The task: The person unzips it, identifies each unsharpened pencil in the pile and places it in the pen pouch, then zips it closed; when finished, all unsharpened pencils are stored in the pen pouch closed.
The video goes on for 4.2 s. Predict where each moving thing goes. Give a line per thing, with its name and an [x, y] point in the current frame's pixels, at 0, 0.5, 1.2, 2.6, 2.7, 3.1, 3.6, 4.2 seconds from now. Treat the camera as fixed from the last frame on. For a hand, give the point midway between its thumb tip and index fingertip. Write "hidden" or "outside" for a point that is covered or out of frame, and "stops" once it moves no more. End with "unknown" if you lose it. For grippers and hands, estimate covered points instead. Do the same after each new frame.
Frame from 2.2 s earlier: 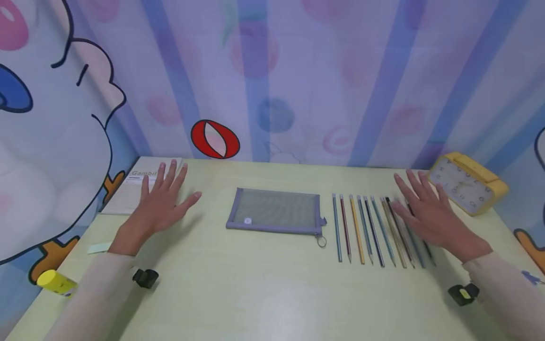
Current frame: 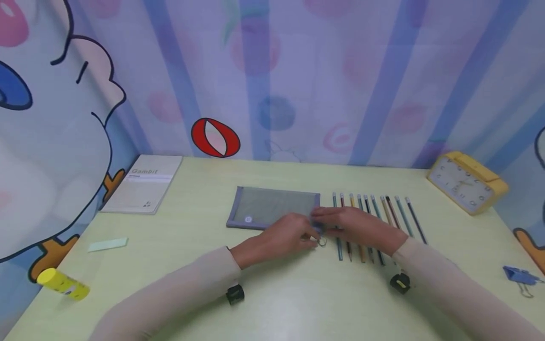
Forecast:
purple mesh zipper pen pouch: [274, 208] [273, 207] [273, 206] [280, 203] [282, 204] [281, 203] [285, 198] [279, 201]
left hand: [314, 238] [316, 244] [313, 228] [285, 208] [281, 208] [263, 205] [229, 198] [229, 200]
right hand: [315, 223] [312, 228] [314, 226] [320, 211] [321, 210] [323, 209] [331, 206] [325, 207]

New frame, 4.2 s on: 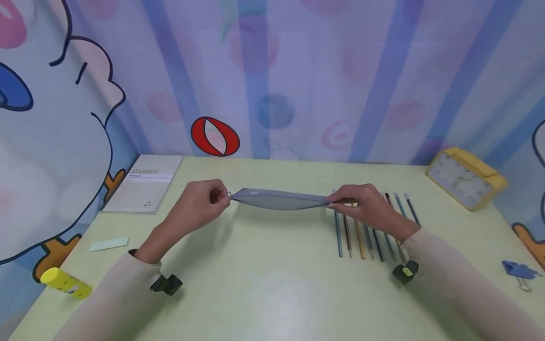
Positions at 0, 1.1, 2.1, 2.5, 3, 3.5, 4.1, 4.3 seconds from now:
purple mesh zipper pen pouch: [279, 199] [282, 203] [282, 207] [286, 208] [289, 205] stops
left hand: [230, 198] [258, 204] [267, 205] [273, 209] [278, 209] stops
right hand: [325, 204] [326, 204] [324, 197] [327, 193] [352, 191] [381, 188] [394, 203] [394, 203]

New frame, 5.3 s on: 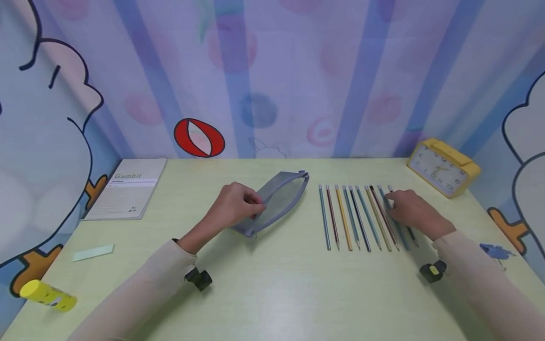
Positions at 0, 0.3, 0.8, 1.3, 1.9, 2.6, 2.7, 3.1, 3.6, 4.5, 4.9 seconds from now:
teal unsharpened pencil: [394, 219] [393, 219] [395, 213] [376, 195] [336, 206] [287, 205] [283, 204] [282, 194] [282, 195] hidden hidden
right hand: [377, 201] [376, 201] [379, 195] [365, 179] [327, 191] [292, 191] [289, 190] [281, 193] [279, 197] [321, 181] [356, 172]

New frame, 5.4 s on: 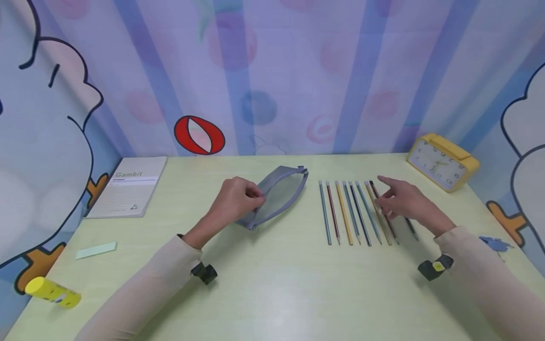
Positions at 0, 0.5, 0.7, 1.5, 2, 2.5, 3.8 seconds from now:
yellow unsharpened pencil: [378, 213] [378, 213] [378, 213] [377, 213] [376, 203] [363, 196] [281, 202]
right hand: [368, 187] [363, 193] [364, 196] [366, 203] [363, 188] [351, 184] [287, 185]

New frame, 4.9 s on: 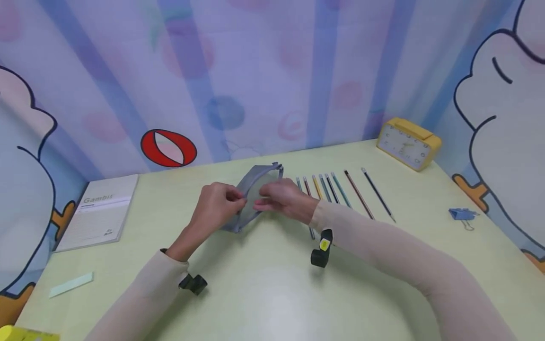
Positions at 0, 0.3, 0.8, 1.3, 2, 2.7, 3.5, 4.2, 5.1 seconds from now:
dark blue unsharpened pencil: [335, 195] [335, 195] [335, 195] [335, 195] [335, 195] [330, 208] [332, 202] [304, 195] [254, 207]
right hand: [260, 191] [280, 175] [307, 167] [318, 178] [327, 186] [326, 195] [325, 186] [307, 176] [266, 187]

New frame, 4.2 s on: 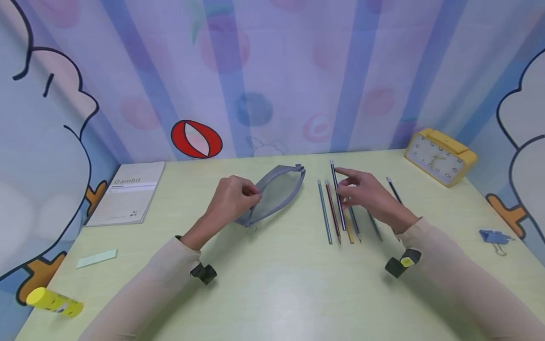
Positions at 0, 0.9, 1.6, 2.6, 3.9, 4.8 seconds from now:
dark blue unsharpened pencil: [338, 195] [287, 203] [268, 196] hidden hidden hidden
right hand: [330, 179] [288, 187] [276, 183] [285, 183] [331, 190] [332, 199]

